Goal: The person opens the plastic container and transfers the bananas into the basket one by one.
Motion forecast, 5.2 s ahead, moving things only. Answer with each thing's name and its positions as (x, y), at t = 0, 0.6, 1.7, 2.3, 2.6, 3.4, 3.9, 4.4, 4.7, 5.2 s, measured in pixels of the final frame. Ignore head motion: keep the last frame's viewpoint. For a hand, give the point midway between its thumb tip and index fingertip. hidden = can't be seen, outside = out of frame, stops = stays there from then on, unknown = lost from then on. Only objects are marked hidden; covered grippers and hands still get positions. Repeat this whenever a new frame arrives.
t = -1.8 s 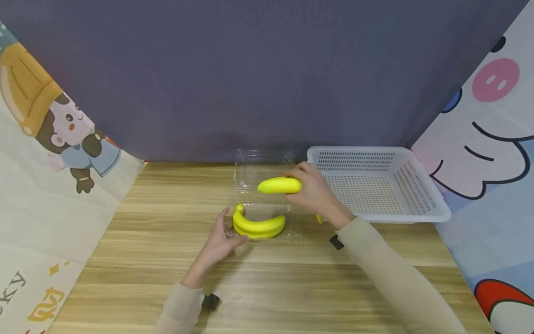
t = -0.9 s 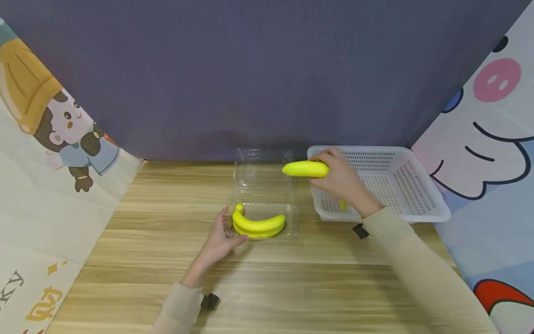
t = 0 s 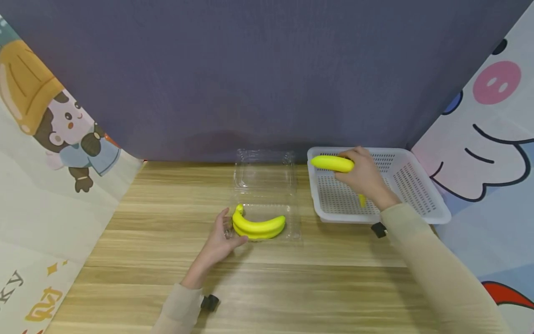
single yellow banana: (344, 166) (350, 171) (357, 184) (356, 187) (354, 188) stops
right hand: (341, 165) (350, 172) (359, 184) (357, 188) (353, 189) (351, 180) (347, 174) (337, 177) (329, 178) (315, 179)

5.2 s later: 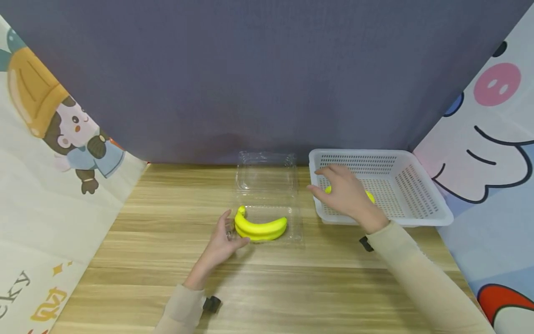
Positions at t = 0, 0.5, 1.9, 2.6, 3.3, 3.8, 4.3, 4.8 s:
pair of yellow bananas: (259, 231) (259, 231) (259, 231) (259, 231) (260, 231) (264, 226) (268, 226) (268, 224)
right hand: (316, 181) (303, 185) (268, 206) (261, 219) (257, 224) (262, 220) (264, 220) (260, 224)

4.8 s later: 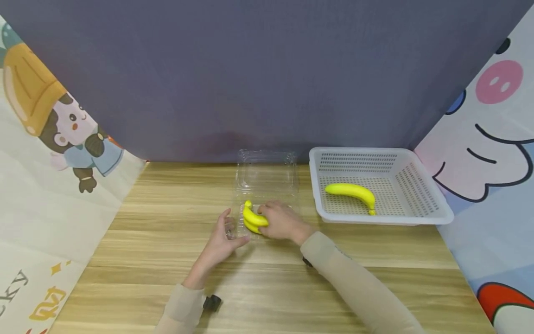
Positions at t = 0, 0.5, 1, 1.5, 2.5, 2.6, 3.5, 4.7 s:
pair of yellow bananas: (268, 223) (268, 222) (269, 221) (268, 215) (272, 208) (272, 207) (295, 193) (347, 169)
right hand: (259, 223) (258, 229) (261, 228) (261, 221) (266, 214) (267, 214) (288, 196) (338, 171)

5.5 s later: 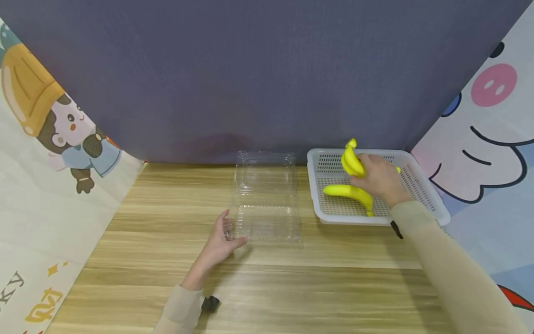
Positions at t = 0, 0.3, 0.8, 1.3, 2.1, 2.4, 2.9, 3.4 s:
pair of yellow bananas: (368, 170) (371, 171) (377, 174) (382, 181) (390, 192) (387, 195) (386, 201) (386, 203)
right hand: (359, 169) (362, 170) (367, 173) (372, 177) (380, 189) (379, 188) (377, 182) (363, 181)

